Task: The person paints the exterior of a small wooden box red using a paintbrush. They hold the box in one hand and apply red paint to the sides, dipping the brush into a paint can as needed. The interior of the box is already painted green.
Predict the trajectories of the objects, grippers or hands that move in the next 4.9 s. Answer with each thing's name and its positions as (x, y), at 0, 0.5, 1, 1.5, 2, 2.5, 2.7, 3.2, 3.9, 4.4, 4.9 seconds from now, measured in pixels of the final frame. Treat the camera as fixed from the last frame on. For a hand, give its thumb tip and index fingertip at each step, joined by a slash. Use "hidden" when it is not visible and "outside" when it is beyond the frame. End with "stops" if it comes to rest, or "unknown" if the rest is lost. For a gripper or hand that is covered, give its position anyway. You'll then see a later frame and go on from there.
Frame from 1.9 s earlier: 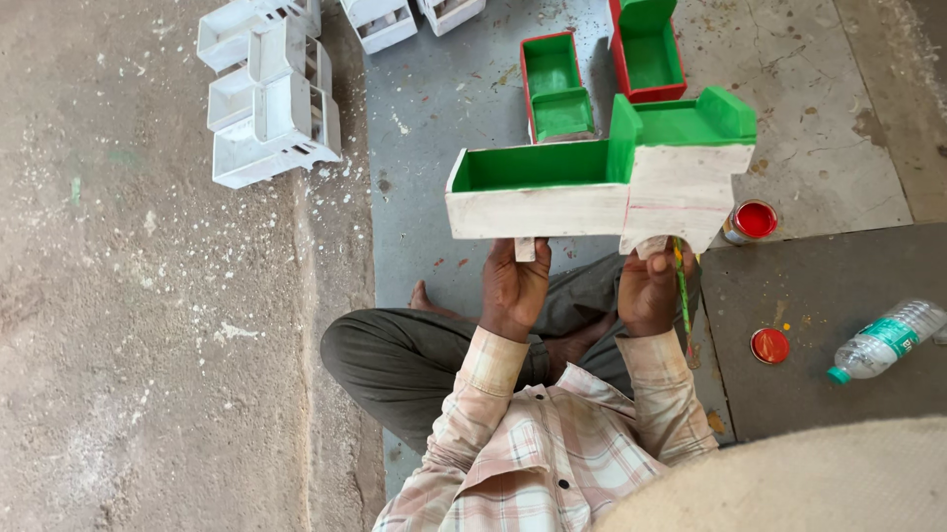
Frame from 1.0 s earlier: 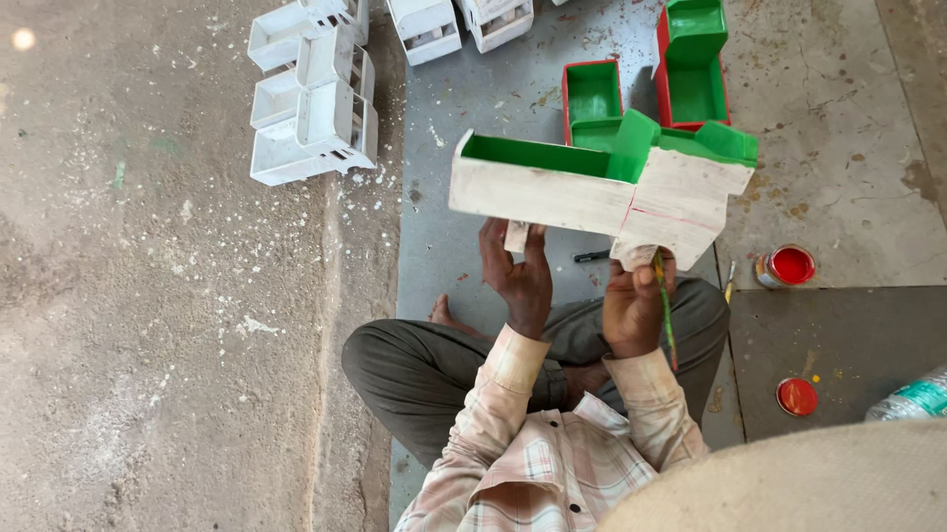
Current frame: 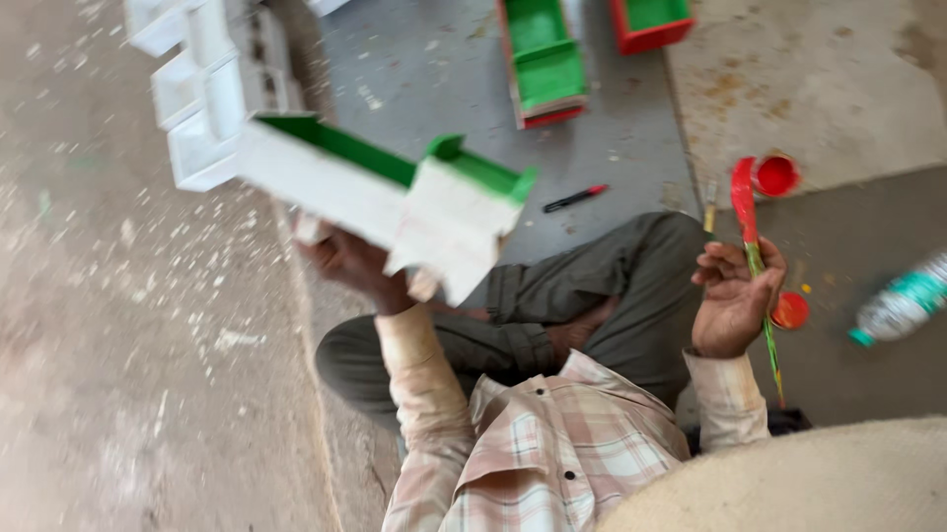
white wooden truck-shaped box with green interior: (388, 204) (349, 241) (357, 247) (361, 245) (368, 241) (402, 227) (400, 231) stops
paintbrush with green handle and red tip: (758, 269) (821, 252) (824, 223) (819, 220) (873, 244) (720, 275) (625, 290) (587, 287) (584, 293) (600, 275) (602, 289)
left hand: (341, 220)/(334, 218) (340, 270)/(330, 260) (340, 270)/(326, 259) (342, 272)/(323, 257) (340, 264)/(321, 249) (330, 248)/(314, 238) (334, 251)/(313, 240) (338, 256)/(314, 245) stops
right hand: (776, 279)/(759, 244) (807, 215)/(817, 210) (803, 193)/(798, 194) (802, 195)/(797, 195) (863, 208)/(856, 210) (742, 287)/(727, 259) (615, 292)/(632, 267) (573, 288)/(591, 265) (577, 297)/(595, 274) (581, 275)/(600, 248) (589, 285)/(610, 264)

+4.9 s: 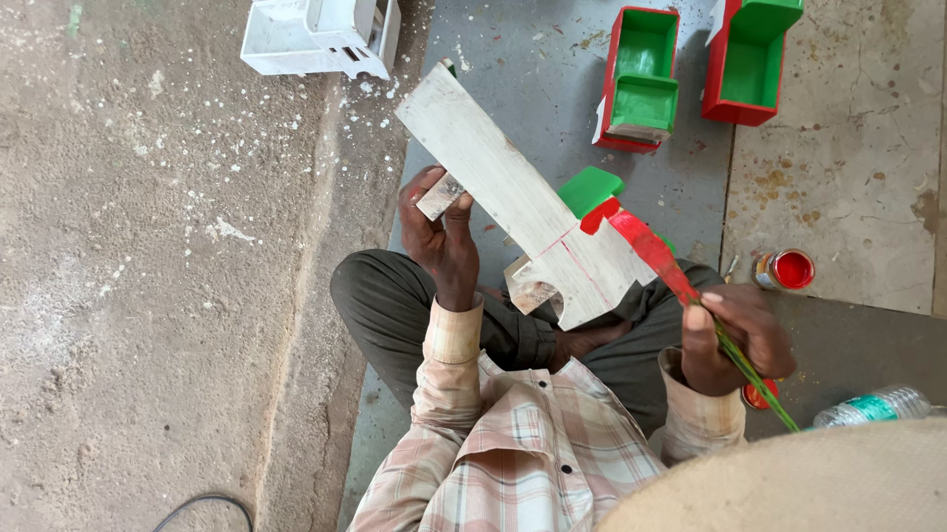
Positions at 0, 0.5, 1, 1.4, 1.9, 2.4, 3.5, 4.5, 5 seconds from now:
paintbrush with green handle and red tip: (701, 315) (706, 308) (709, 307) (714, 320) (709, 326) (712, 331) (747, 331) (757, 317) (768, 347)
right hand: (694, 307)/(714, 295) (693, 301)/(713, 290) (693, 301)/(715, 289) (704, 316)/(727, 306) (693, 314)/(714, 306) (698, 318)/(717, 308) (725, 326)/(750, 307) (721, 283)/(737, 275) (749, 324)/(765, 318)

